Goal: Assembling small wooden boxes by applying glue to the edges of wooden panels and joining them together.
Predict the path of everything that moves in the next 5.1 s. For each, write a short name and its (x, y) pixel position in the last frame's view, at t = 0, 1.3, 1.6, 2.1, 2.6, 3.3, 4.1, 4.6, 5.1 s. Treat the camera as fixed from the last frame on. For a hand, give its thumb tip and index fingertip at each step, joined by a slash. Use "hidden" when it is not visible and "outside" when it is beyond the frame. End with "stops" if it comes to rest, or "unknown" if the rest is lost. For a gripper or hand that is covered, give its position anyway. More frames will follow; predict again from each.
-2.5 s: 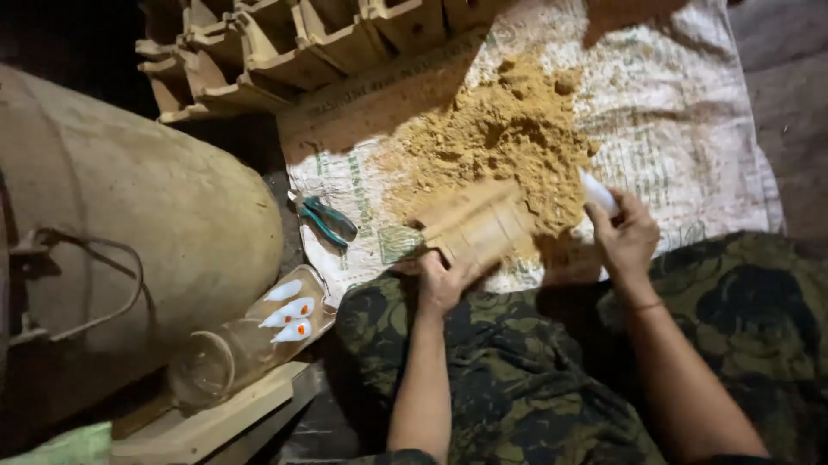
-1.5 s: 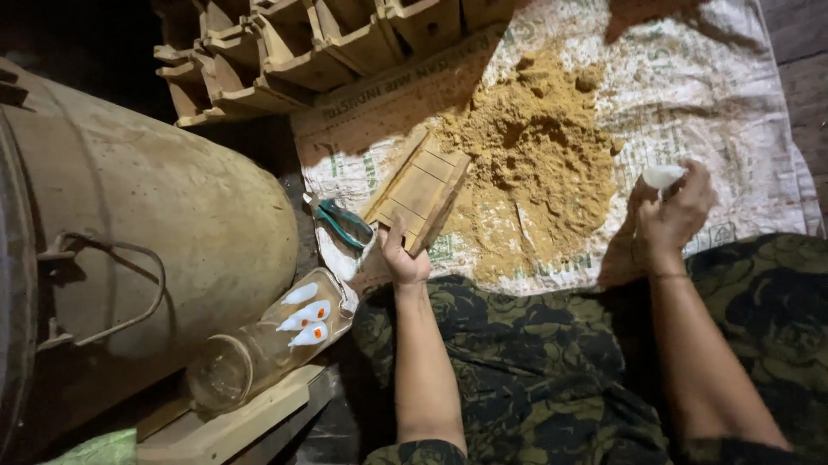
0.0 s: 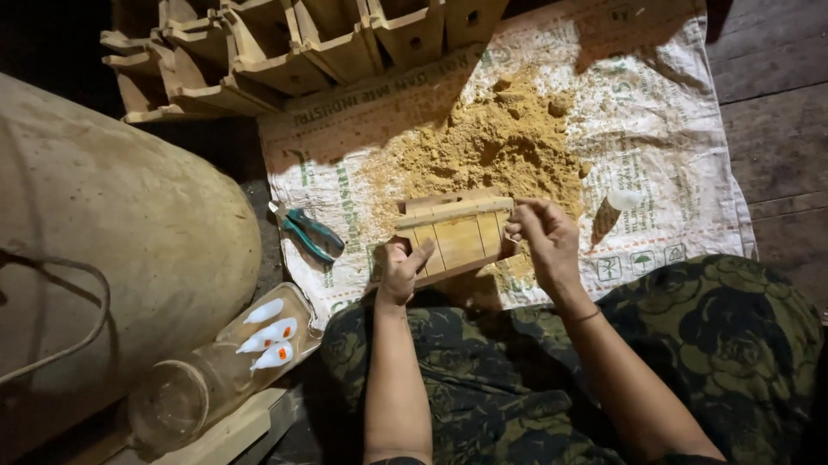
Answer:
small wooden box: (455, 235) (431, 217) (439, 216) (444, 219) (448, 222) (446, 222) (447, 218) (453, 216) (454, 203)
left hand: (429, 249)/(418, 273) (397, 219)/(396, 247) (407, 223)/(399, 247) (415, 229)/(407, 251) (419, 233)/(410, 255) (416, 231)/(412, 257) (418, 233)/(413, 256) (425, 228)/(420, 246) (420, 212)/(423, 226)
right hand: (521, 209)/(519, 202) (527, 159)/(532, 159) (509, 221)/(511, 214) (493, 229)/(496, 218) (501, 232)/(502, 223) (494, 233)/(502, 222) (489, 239)/(504, 215) (504, 234)/(519, 205) (532, 208)/(537, 190)

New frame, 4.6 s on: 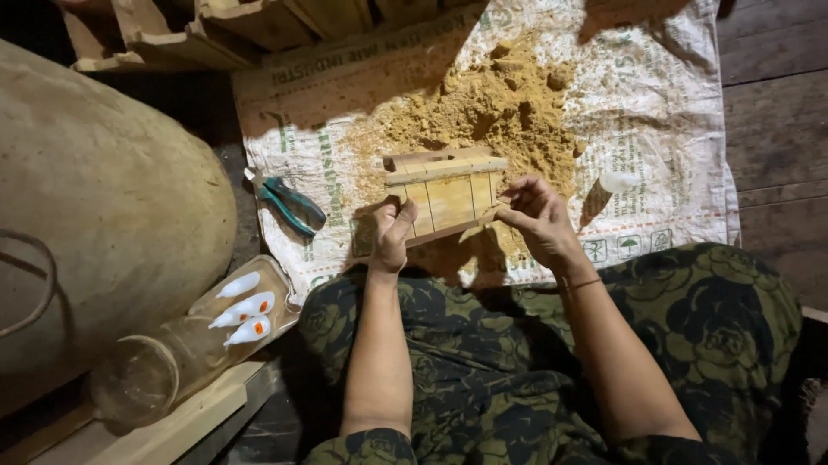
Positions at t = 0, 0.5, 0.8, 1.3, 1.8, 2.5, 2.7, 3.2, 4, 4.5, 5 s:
small wooden box: (445, 192) (447, 179) (446, 180) (446, 173) (452, 172) (455, 171) (460, 175) (457, 172) (447, 165) (459, 170) (461, 170)
left hand: (415, 205)/(409, 223) (411, 187)/(413, 202) (398, 203)/(414, 207) (415, 181)/(419, 206) (417, 183)/(425, 208) (415, 182)/(424, 207) (414, 187)/(432, 202) (422, 180)/(429, 205) (399, 182)/(416, 207) (414, 176)/(432, 200) (415, 171)/(435, 163)
right hand: (498, 214)/(516, 184) (528, 187)/(534, 168) (547, 186)/(552, 188) (478, 198)/(469, 193) (483, 204)/(489, 179) (535, 193)/(538, 187) (535, 189)/(541, 193) (460, 218)/(456, 207) (524, 166)/(522, 163) (465, 190)/(477, 191) (441, 232)/(443, 202)

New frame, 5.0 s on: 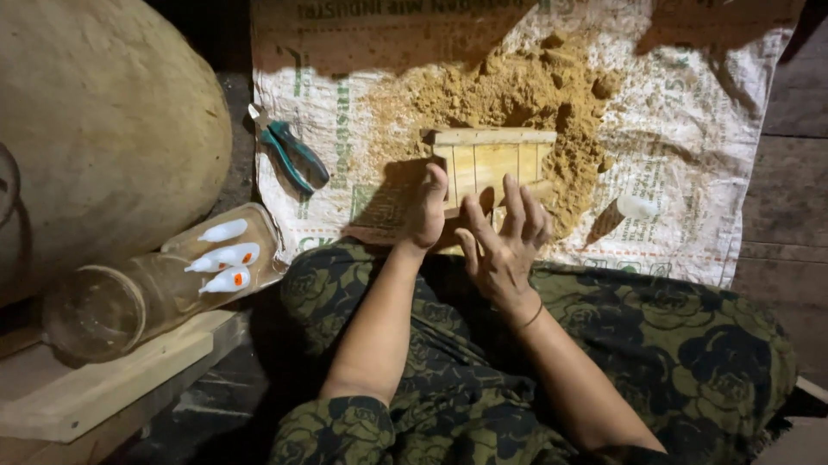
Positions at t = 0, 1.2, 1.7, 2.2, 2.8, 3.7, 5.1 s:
left hand: (444, 160)/(463, 153) (442, 172)/(442, 160) (424, 173)/(446, 198) (433, 179)/(423, 154) (400, 174)/(438, 171) (429, 175)/(418, 164) (411, 185)/(428, 168)
right hand: (457, 229)/(465, 198) (481, 201)/(516, 153) (463, 196)/(492, 144) (488, 193)/(510, 162) (480, 222)/(492, 188) (580, 193)/(590, 172) (548, 213)/(560, 179)

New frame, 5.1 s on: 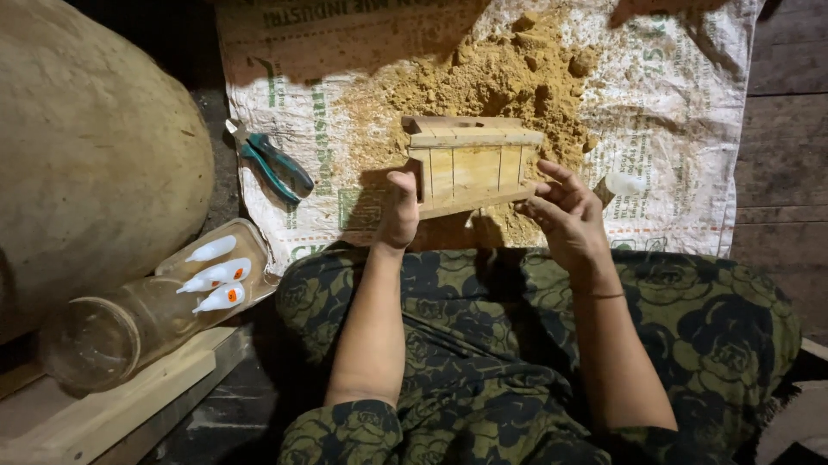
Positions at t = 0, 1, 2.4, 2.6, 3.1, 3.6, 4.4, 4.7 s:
small wooden box: (475, 165) (473, 161) (470, 157) (457, 155) (475, 154) (472, 158) (485, 164) (475, 169)
left hand: (399, 183)/(415, 165) (412, 175)/(415, 165) (396, 171)/(409, 162) (383, 159)/(407, 131) (413, 178)/(406, 159) (397, 167)/(432, 156) (407, 170)/(423, 151) (420, 166)/(440, 160)
right hand: (532, 200)/(542, 164) (489, 199)/(546, 141) (482, 201)/(461, 195) (531, 182)/(528, 177) (553, 178)/(555, 185) (465, 208)/(462, 204) (469, 199)/(511, 144) (461, 195)/(486, 141)

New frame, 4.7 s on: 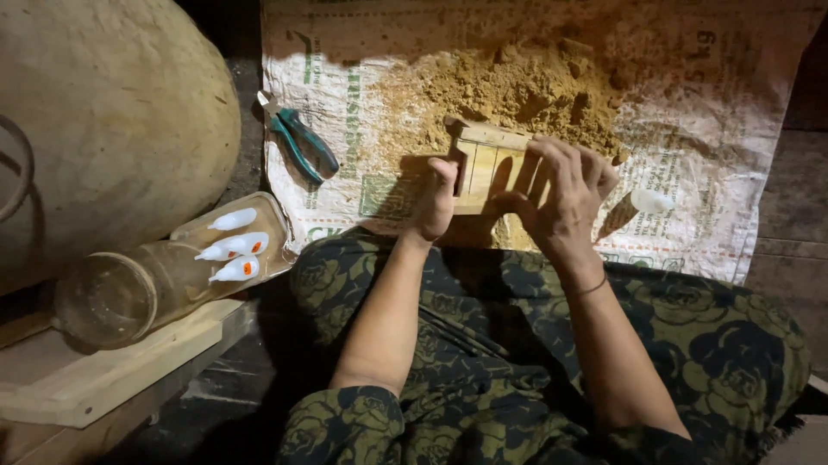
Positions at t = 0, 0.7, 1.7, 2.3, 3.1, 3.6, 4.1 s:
small wooden box: (507, 169) (500, 154) (511, 160) (509, 162) (500, 149) (492, 159) (494, 160)
left hand: (449, 160)/(467, 157) (430, 158)/(446, 144) (435, 171)/(473, 181) (445, 170)/(476, 161) (425, 150)/(471, 138) (410, 175)/(428, 152) (420, 178)/(433, 166)
right hand: (494, 194)/(530, 142) (578, 163)/(597, 153) (480, 198)/(495, 184) (491, 187)/(497, 184) (557, 223)/(569, 197) (584, 186)/(587, 184) (564, 192)/(576, 177)

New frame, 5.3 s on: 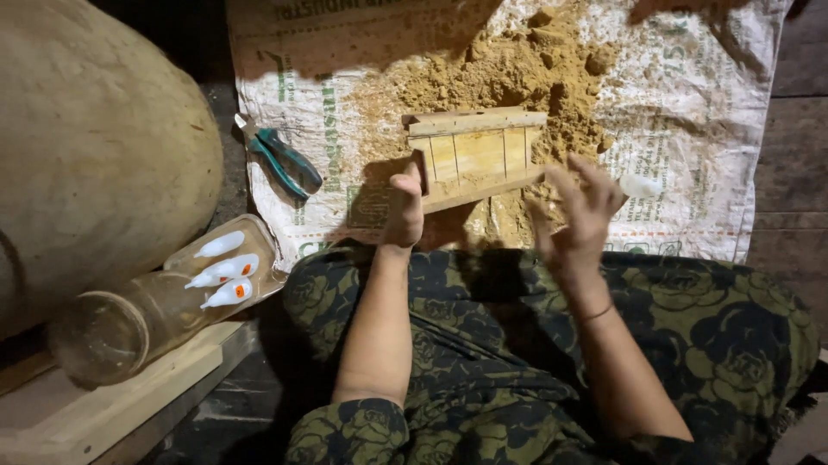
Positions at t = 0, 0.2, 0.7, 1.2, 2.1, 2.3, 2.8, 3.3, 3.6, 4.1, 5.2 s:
small wooden box: (477, 158) (477, 157) (480, 156) (486, 169) (480, 165) (475, 161) (480, 163) (479, 160) (482, 161) (477, 160) (492, 165)
left hand: (404, 171)/(427, 142) (403, 167)/(434, 130) (391, 175)/(415, 149) (409, 184)/(441, 161) (385, 184)/(446, 149) (406, 163)/(439, 133) (415, 172)/(440, 146) (394, 177)/(415, 155) (420, 177)/(427, 157) (404, 169)/(435, 137) (422, 175)/(461, 148)
right hand: (532, 190)/(546, 165) (494, 211)/(493, 200) (476, 218)/(486, 188) (473, 198)/(502, 141) (566, 150)/(573, 144) (563, 195)/(568, 194) (503, 189)/(507, 196) (508, 208)/(488, 209) (521, 206)/(499, 205) (525, 203)/(521, 201) (458, 211)/(468, 199)

